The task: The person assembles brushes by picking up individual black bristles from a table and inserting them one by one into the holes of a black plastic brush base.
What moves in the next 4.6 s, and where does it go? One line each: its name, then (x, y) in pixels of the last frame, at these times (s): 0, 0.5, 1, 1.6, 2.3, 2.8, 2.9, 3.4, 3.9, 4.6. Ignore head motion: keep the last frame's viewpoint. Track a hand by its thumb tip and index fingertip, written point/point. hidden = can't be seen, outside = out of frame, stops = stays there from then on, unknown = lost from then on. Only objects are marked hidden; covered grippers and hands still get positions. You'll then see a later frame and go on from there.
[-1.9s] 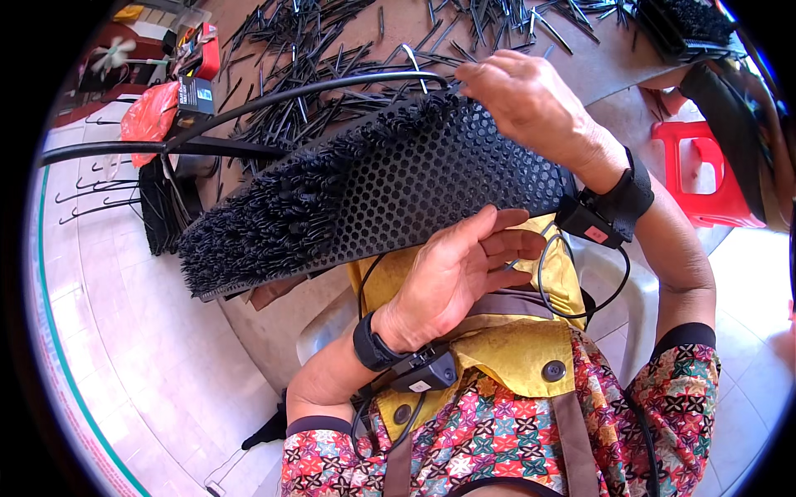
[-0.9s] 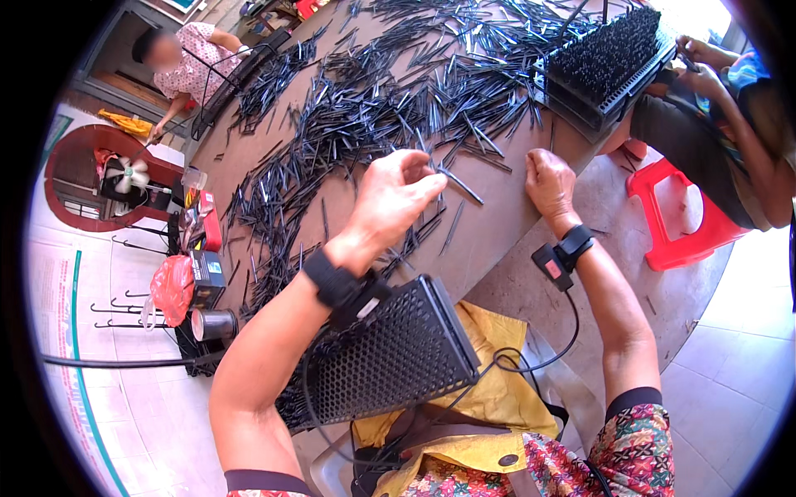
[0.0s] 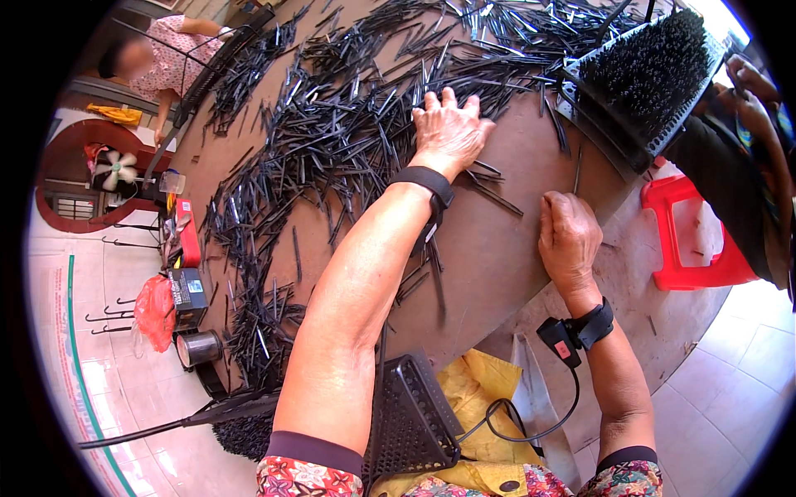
left hand: (489, 125)/(473, 103) (384, 205)/(382, 190) (223, 194)/(256, 188) (296, 231)/(280, 189) (344, 225)/(294, 185) (339, 227)/(299, 183) (340, 231)/(280, 184) (336, 243)/(317, 203) (330, 225)/(290, 186) (320, 244)/(327, 206)
right hand: (549, 203)/(550, 200) (549, 186)/(552, 185) (548, 177)/(554, 175) (552, 176)/(554, 171) (554, 185)/(555, 180) (548, 196)/(554, 199) (544, 195)/(550, 198) (544, 195)/(550, 195) (549, 193)/(553, 194) (551, 187)/(553, 187)

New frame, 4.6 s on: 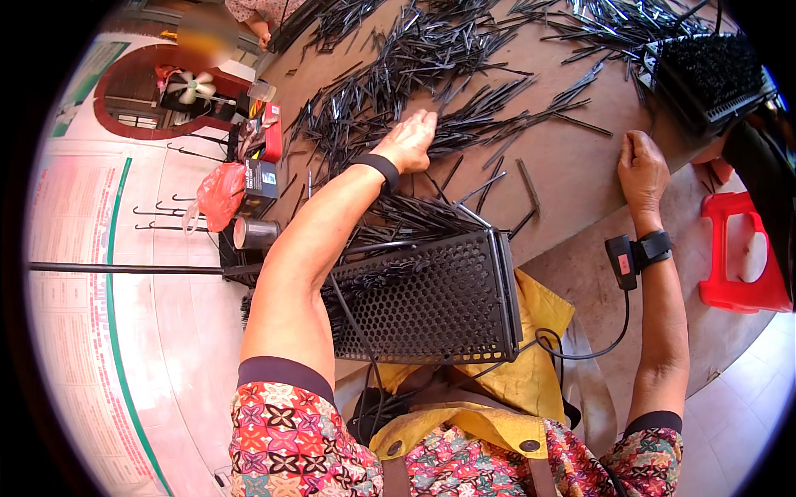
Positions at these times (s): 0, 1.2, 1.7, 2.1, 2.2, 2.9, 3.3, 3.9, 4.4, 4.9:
bundle of black bristles: hidden (307, 114) (309, 117) (318, 163) (327, 224) (386, 409) (395, 408) (392, 407) (391, 409) (388, 403)
single black bristle: hidden hidden hidden hidden hidden (400, 326) (360, 281) (346, 290) hidden hidden
single black bristle: hidden hidden hidden hidden hidden hidden hidden hidden (382, 370) (376, 348)
left hand: (417, 146)/(431, 115) (294, 88)/(292, 90) (296, 89)/(299, 88) (281, 119)/(294, 110) (300, 186)/(322, 176) (394, 418)/(389, 379) (401, 422)/(408, 385) (399, 422)/(405, 383) (398, 424)/(403, 386) (397, 417)/(396, 374)
right hand: (628, 136)/(630, 138) (460, 214)/(453, 177) (474, 134)/(481, 109) (408, 138)/(410, 124) (371, 220)/(379, 189) (402, 314)/(406, 302) (347, 269)/(348, 261) (332, 278)/(330, 273) (357, 280)/(351, 269) (367, 330)/(366, 320)

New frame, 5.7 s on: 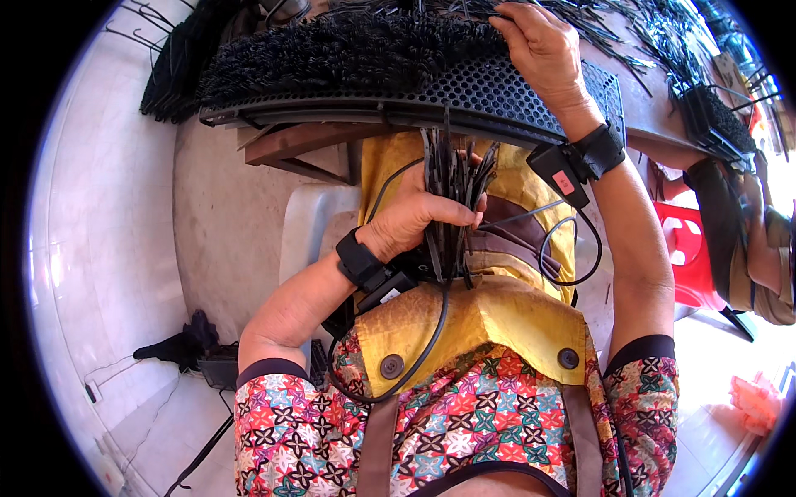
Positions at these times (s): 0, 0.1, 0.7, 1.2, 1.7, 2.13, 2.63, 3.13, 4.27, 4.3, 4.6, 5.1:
single black bristle: hidden hidden (480, 163) (522, 59) (480, 34) hidden hidden hidden hidden hidden hidden hidden
single black bristle: hidden hidden hidden hidden hidden hidden (494, 131) (494, 34) hidden hidden hidden hidden
left hand: (469, 219)/(475, 161) (469, 220)/(475, 160) (469, 216)/(477, 164) (468, 216)/(478, 164) (466, 218)/(476, 161) (473, 221)/(482, 168) (472, 218)/(482, 169) (471, 217)/(477, 163) (476, 221)/(486, 168) (477, 222)/(487, 169) (480, 231)/(495, 176) (462, 204)/(482, 180)
right hand: (495, 16)/(501, 13) (497, 27)/(498, 14) (489, 110)/(487, 112) (554, 31)/(553, 39) (485, 26)/(483, 17) (469, 96)/(484, 85) (518, 88)/(514, 86) (500, 31)/(502, 14) (456, 107)/(457, 82) (453, 117)/(453, 93) (458, 137)/(457, 138) (542, 142)/(552, 132)

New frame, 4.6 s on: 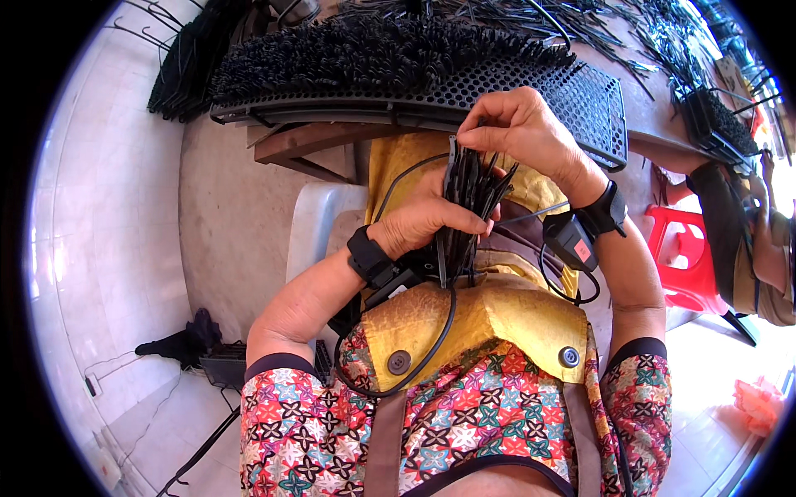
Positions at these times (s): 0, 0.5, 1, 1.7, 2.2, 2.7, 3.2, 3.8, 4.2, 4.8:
bundle of black bristles: (464, 209) (450, 199) stops
single black bristle: hidden hidden (492, 194) (511, 191) (544, 38) hidden hidden hidden hidden hidden
single black bristle: hidden hidden hidden hidden hidden hidden (486, 181) (542, 104) (525, 49) (522, 53)
left hand: (486, 228)/(500, 176) (468, 202)/(487, 179) (470, 206)/(488, 184) (470, 205)/(487, 180) (469, 205)/(485, 183) (467, 201)/(481, 178) (469, 203)/(487, 176) (468, 203)/(482, 173) (468, 204)/(481, 175) (468, 203)/(482, 185)
right hand: (464, 137)/(463, 138) (546, 142)/(555, 132) (504, 184)/(515, 170) (521, 167)/(528, 146) (541, 28)/(555, 15) (500, 54)/(502, 39) (498, 146)/(499, 144) (581, 87)/(577, 81) (539, 55)/(536, 45) (538, 55)/(535, 47)

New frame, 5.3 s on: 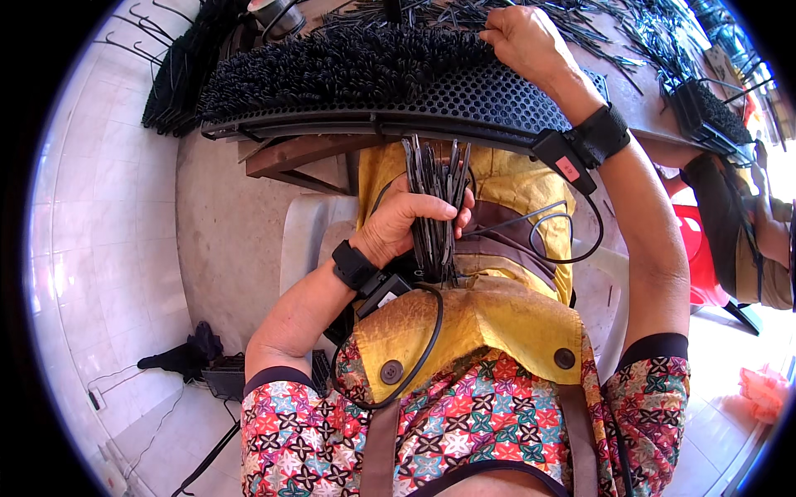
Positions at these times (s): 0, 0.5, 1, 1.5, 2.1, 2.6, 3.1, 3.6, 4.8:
bundle of black bristles: (434, 209) (434, 211) (438, 209) (428, 196) (423, 192) (420, 193) (437, 216) (427, 189) (429, 198)
single black bristle: hidden hidden hidden hidden hidden hidden (510, 181) (532, 68) (465, 38)
left hand: (452, 209)/(466, 190) (452, 213)/(465, 194) (455, 212)/(471, 196) (443, 190)/(455, 179) (443, 190)/(443, 173) (439, 190)/(439, 177) (454, 225)/(460, 198) (451, 198)/(450, 164) (451, 206)/(453, 174)
right hand: (484, 33)/(496, 36) (492, 33)/(504, 39) (486, 40)/(498, 39) (469, 233)/(463, 205) (456, 251)/(454, 234) (481, 264)/(468, 250) (514, 211)/(510, 152) (541, 62)/(553, 48) (467, 34)/(472, 29)

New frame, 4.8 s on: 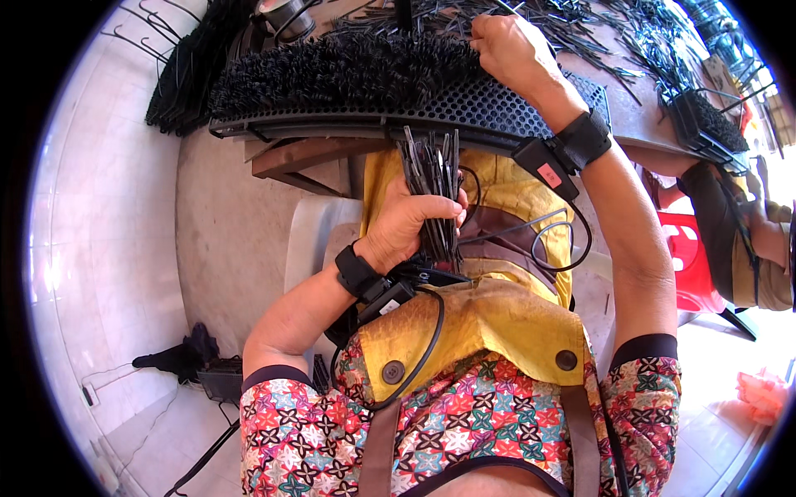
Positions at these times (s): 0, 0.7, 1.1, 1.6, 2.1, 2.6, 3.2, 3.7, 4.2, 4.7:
bundle of black bristles: (435, 201) (435, 201) (436, 204) (438, 203) (449, 214) (440, 207) (439, 212) stops
single black bristle: hidden hidden hidden hidden (490, 170) (521, 114) (550, 86) (528, 58) hidden hidden
single black bristle: hidden hidden hidden hidden (499, 181) (530, 117) (530, 117) (530, 117) hidden hidden
left hand: (457, 209)/(459, 178) (458, 210)/(460, 180) (459, 214)/(463, 180) (460, 214)/(467, 181) (468, 224)/(478, 204) (456, 217)/(470, 178) (465, 222)/(468, 188) (462, 220)/(466, 186) (458, 215)/(461, 186) (456, 223)/(459, 197)
right hand: (476, 44)/(481, 39) (483, 41)/(499, 45) (474, 48)/(494, 51) (461, 133)/(472, 124) (505, 139)/(503, 136) (541, 96)/(560, 72) (570, 77)/(579, 67) (533, 48)/(538, 37) (501, 84)/(518, 72) (531, 91)/(542, 76)

